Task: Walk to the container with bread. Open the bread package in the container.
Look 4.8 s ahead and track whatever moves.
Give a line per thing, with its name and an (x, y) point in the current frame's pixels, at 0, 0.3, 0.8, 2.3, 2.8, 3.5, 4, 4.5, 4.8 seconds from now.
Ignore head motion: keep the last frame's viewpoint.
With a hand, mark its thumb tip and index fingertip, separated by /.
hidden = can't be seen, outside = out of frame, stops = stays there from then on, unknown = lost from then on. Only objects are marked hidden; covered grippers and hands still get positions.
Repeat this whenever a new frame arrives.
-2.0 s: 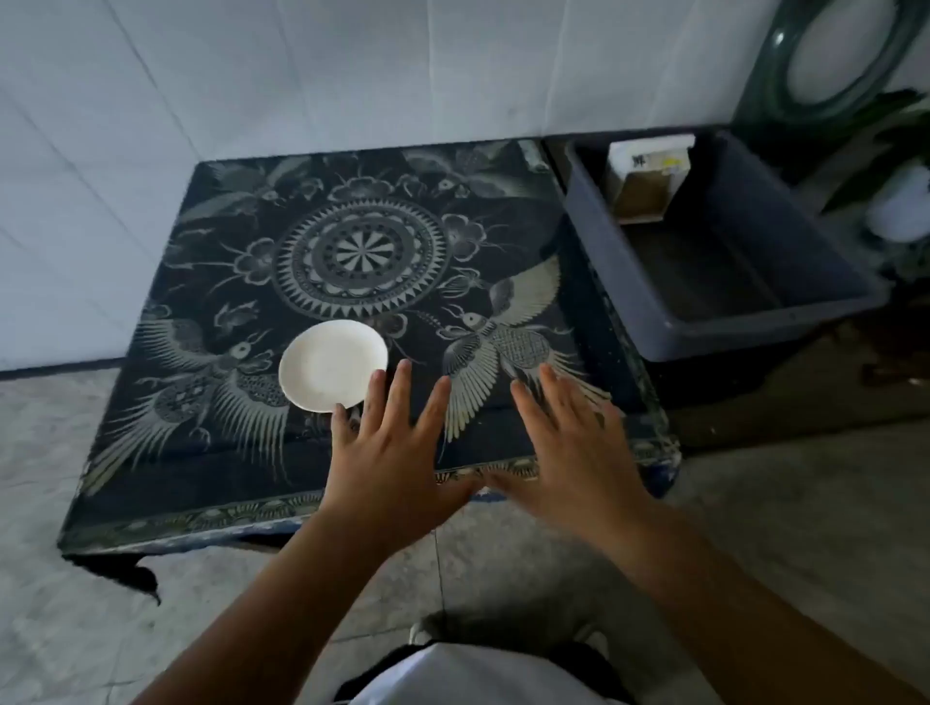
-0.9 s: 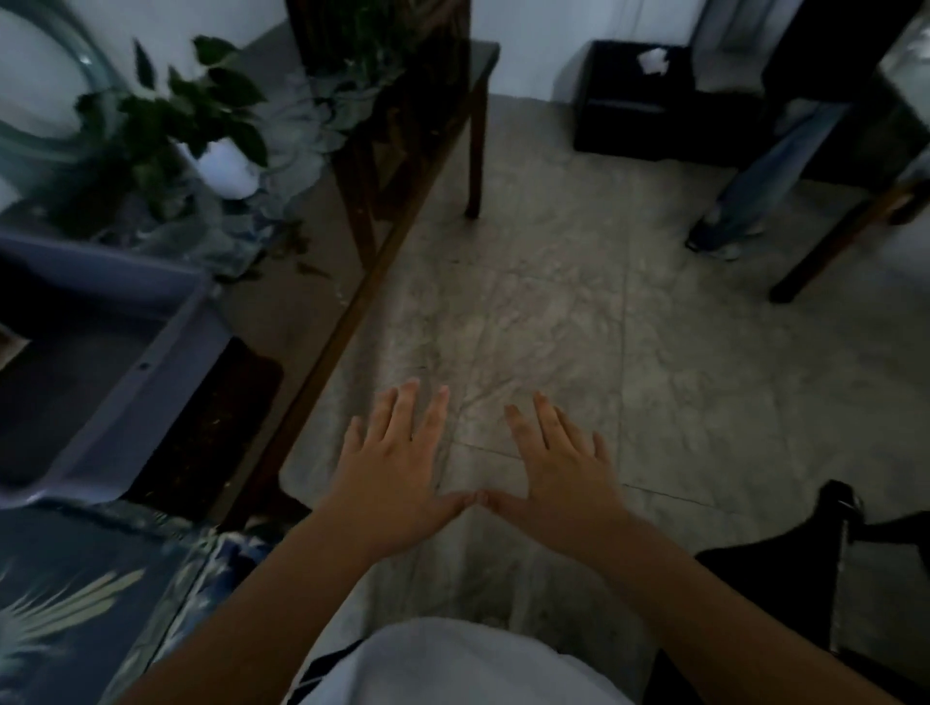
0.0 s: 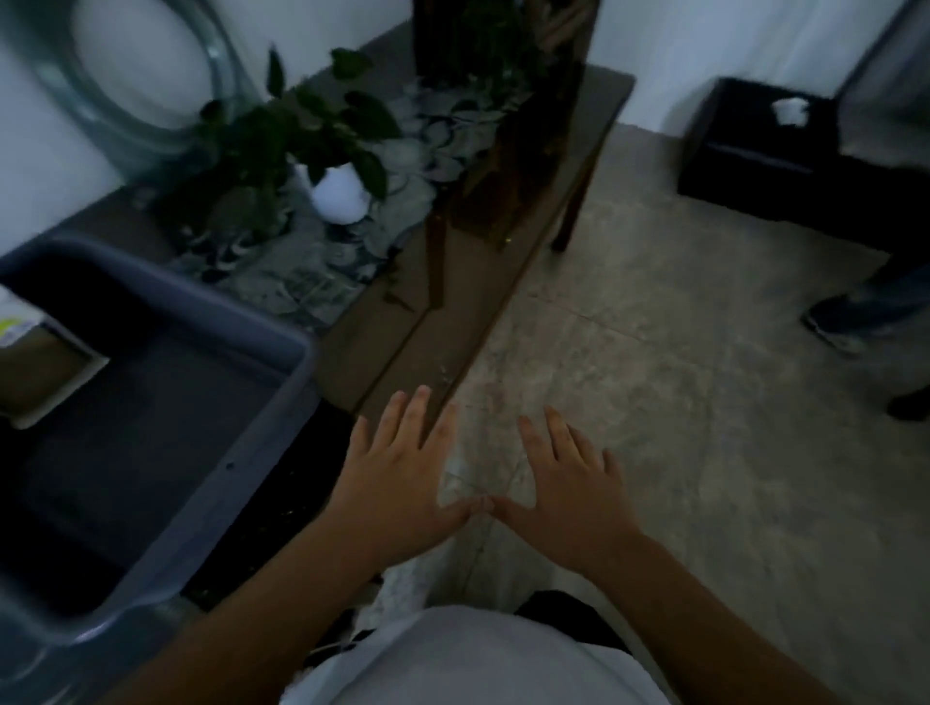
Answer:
white paper bread bag: (36, 359) (36, 359) (36, 359) (8, 357) (39, 377) (191, 457) (186, 459) (190, 456) (182, 458)
left hand: (488, 495)/(448, 394) (356, 452)/(294, 389) (248, 464)/(154, 453) outside outside (124, 495)/(117, 465) (122, 512)/(113, 476) (135, 483)/(102, 444) (132, 494)/(128, 465)
right hand: (481, 493)/(524, 410) (358, 452)/(363, 365) (245, 462)/(192, 400) outside (26, 318)/(5, 315) (182, 413)/(150, 412) (185, 424)/(145, 407) (162, 426)/(167, 410) (174, 433)/(173, 434)

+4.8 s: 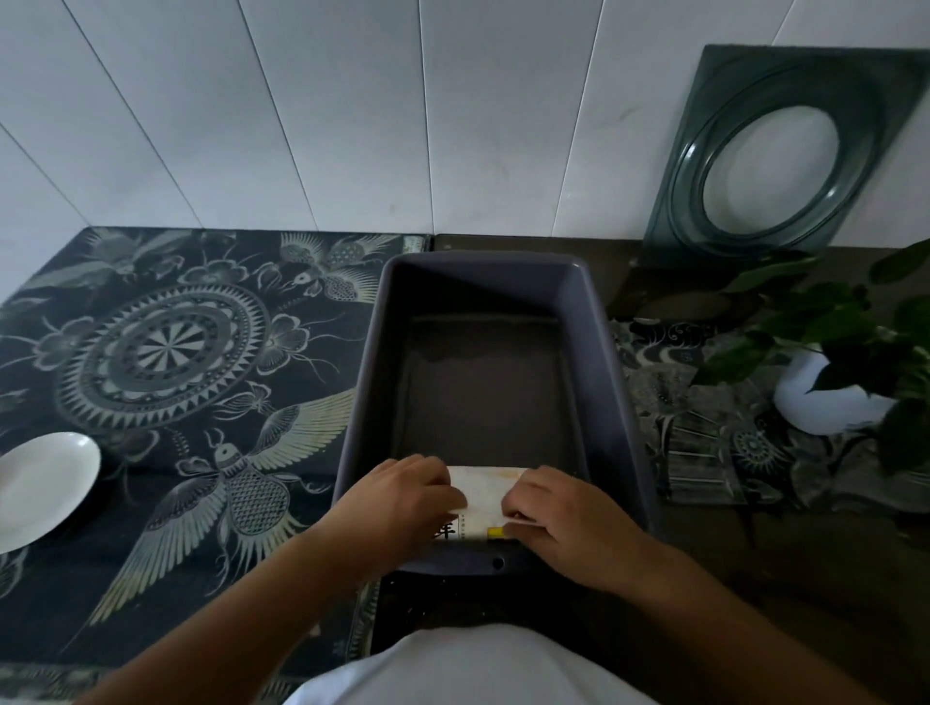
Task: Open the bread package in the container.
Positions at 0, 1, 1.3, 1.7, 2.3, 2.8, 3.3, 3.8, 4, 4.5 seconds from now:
white paper bread bag: (482, 504) (476, 507) (483, 502) (487, 503) (470, 466) (464, 466) (469, 488) (459, 489) (462, 520) (456, 468)
left hand: (443, 522)/(461, 502) (440, 470)/(460, 468) (457, 495)/(469, 458) (457, 498)/(462, 488) (447, 518)/(465, 506) (424, 519)/(438, 481) (402, 525)/(399, 485) (412, 523)/(440, 493) (400, 504)/(431, 496) (385, 519)/(417, 510)
right hand: (504, 523)/(502, 513) (500, 464)/(498, 488) (501, 459)/(492, 480) (499, 461)/(494, 481) (494, 393)/(488, 373) (495, 537)/(514, 493) (554, 532)/(558, 488) (488, 502)/(515, 493) (445, 481)/(460, 491) (438, 484)/(446, 472)

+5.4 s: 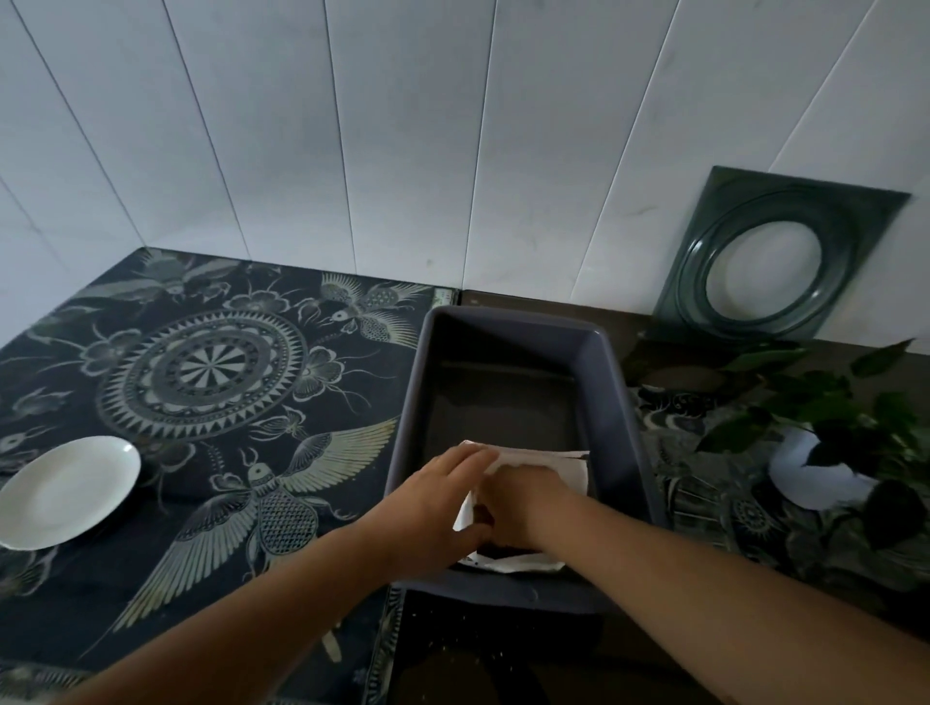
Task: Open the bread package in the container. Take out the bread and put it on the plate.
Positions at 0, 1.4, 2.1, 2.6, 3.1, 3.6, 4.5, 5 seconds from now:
white paper bread bag: (526, 501) (529, 561) (529, 561) (529, 561) hidden hidden hidden hidden
stack of bread slices: hidden (538, 479) (503, 485) outside hidden outside outside outside
left hand: (498, 527)/(500, 446) (536, 452)/(515, 425) (478, 511)/(449, 458) outside unknown
right hand: (472, 529)/(482, 514) (561, 463)/(561, 427) (536, 490)/(511, 443) outside/(131, 671) unknown

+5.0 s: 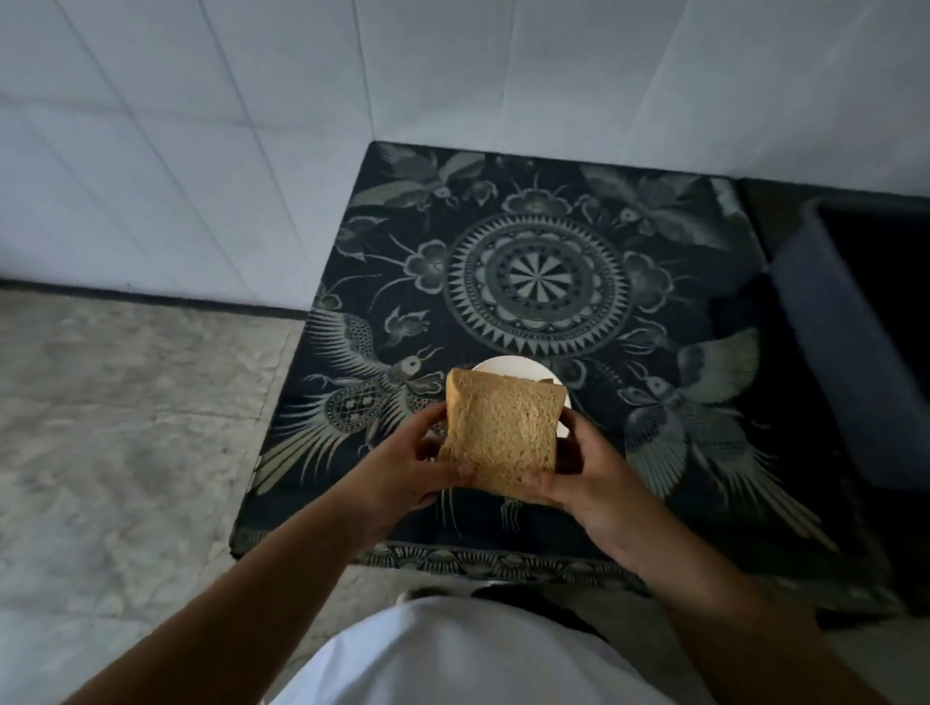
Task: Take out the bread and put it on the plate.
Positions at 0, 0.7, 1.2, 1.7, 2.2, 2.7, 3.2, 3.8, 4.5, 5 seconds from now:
stack of bread slices: (503, 433) (529, 395) (519, 377) (521, 372) (517, 386) (517, 383) (518, 394) stops
left hand: (474, 475)/(462, 405) (507, 427)/(490, 374) (506, 399)/(489, 367) (517, 389)/(492, 362) (509, 413)/(486, 391) (504, 418)/(491, 392) (503, 439)/(499, 416) (487, 428)/(467, 393) (509, 427)/(501, 384) (517, 424)/(502, 389)
right hand: (515, 482)/(531, 406) (543, 428)/(558, 377) (527, 401)/(540, 370) (527, 400)/(549, 371) (522, 418)/(544, 391) (521, 406)/(536, 376) (523, 427)/(540, 399) (530, 436)/(546, 409) (519, 415)/(547, 392) (521, 413)/(546, 390)

